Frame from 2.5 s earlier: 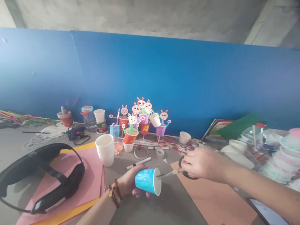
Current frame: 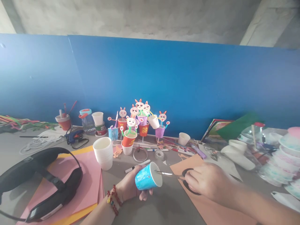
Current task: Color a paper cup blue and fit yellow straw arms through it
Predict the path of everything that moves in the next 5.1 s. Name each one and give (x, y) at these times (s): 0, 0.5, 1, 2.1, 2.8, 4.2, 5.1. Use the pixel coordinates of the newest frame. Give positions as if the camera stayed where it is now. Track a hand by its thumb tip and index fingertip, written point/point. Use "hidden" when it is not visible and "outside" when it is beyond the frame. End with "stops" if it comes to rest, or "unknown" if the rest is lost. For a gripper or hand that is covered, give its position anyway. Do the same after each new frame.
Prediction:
black-handled scissors: (179, 176) (179, 175) (179, 174) (179, 172) (178, 175) (177, 171) (176, 167)
left hand: (143, 163)/(157, 178) (145, 163)/(158, 180) (145, 163)/(157, 181) (144, 163)/(158, 179) (146, 166)/(153, 193) (145, 163)/(157, 188) (144, 162)/(151, 194)
right hand: (194, 173)/(198, 186) (194, 174)/(196, 184) (189, 171)/(194, 179) (189, 169)/(192, 176) (186, 169)/(194, 176) (189, 164)/(185, 166) (186, 160)/(192, 168)

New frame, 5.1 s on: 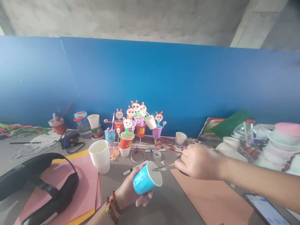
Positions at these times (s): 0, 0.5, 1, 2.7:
black-handled scissors: (173, 166) (173, 167) (173, 166) (175, 158)

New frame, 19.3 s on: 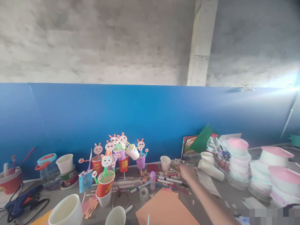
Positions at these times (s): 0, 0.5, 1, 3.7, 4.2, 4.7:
yellow straw: hidden (180, 175) (149, 221) hidden hidden hidden
right hand: (175, 167)/(175, 163) (175, 169)/(176, 173) outside unknown

